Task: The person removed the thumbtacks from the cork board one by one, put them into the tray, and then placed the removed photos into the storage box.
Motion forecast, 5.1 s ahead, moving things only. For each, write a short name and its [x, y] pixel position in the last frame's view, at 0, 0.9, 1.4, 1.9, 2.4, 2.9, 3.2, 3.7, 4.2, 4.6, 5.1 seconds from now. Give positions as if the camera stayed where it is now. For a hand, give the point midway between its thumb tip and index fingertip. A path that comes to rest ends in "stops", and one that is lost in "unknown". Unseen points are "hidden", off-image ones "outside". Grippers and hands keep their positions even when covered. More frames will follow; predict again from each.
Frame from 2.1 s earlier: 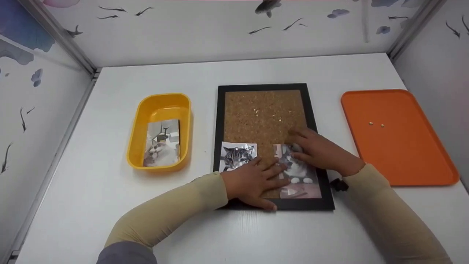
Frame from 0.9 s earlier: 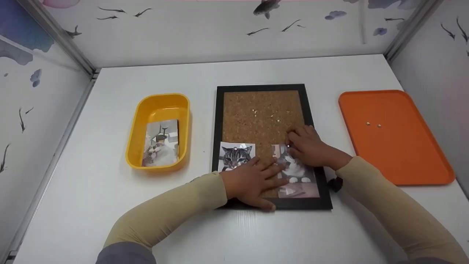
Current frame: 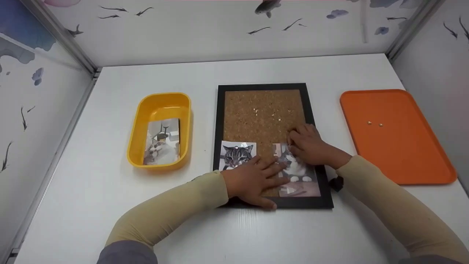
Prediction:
small metal thumbtack: [289, 145] [290, 145] [290, 145] [289, 145] [289, 145] [289, 145] [290, 144] [307, 141] [327, 137] [356, 132] [379, 131]
right hand: [292, 147] [293, 149] [292, 149] [291, 149] [292, 149] [292, 150] [293, 149] [303, 140] [330, 141] [358, 139] [379, 137]

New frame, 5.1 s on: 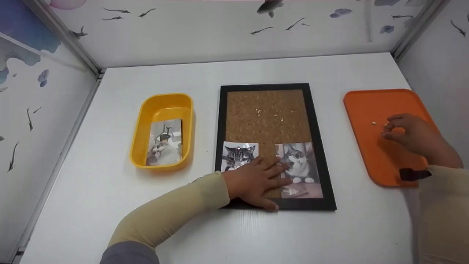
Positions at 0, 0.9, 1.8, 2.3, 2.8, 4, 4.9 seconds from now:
right hand: [383, 137] [386, 139] [375, 131] [345, 134] [320, 146] [302, 157] [308, 154]

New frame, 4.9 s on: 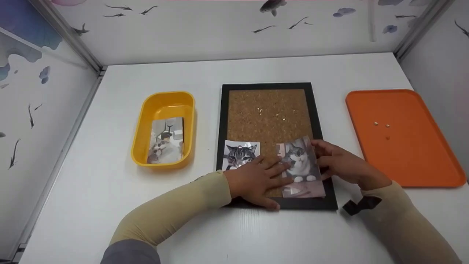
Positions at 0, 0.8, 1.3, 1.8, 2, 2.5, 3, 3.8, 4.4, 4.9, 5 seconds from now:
gray and white cat photo: [300, 168] [300, 167] [300, 167] [300, 167] [300, 167] [300, 167] [301, 168] [294, 154] [273, 141] [250, 125] [244, 127]
right hand: [310, 154] [312, 153] [313, 154] [313, 155] [313, 155] [313, 155] [314, 155] [310, 142] [289, 130] [267, 114] [261, 115]

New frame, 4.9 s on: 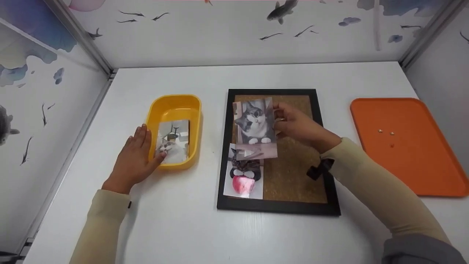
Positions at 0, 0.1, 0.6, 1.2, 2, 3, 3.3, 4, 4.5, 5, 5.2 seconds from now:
gray and white cat photo: [255, 129] [249, 131] [227, 128] [207, 123] [190, 127] [172, 130] [166, 132] [165, 137] stops
right hand: [272, 118] [266, 119] [243, 117] [223, 114] [205, 117] [185, 121] [179, 123] [172, 129] stops

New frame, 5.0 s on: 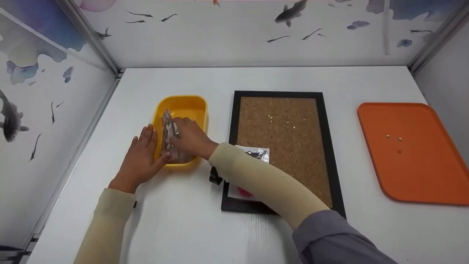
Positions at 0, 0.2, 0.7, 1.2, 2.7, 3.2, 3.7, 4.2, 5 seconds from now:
gray and white cat photo: [169, 136] [171, 137] [174, 138] [178, 142] stops
right hand: [175, 130] [178, 132] [186, 136] [186, 135] [254, 145] [252, 152] stops

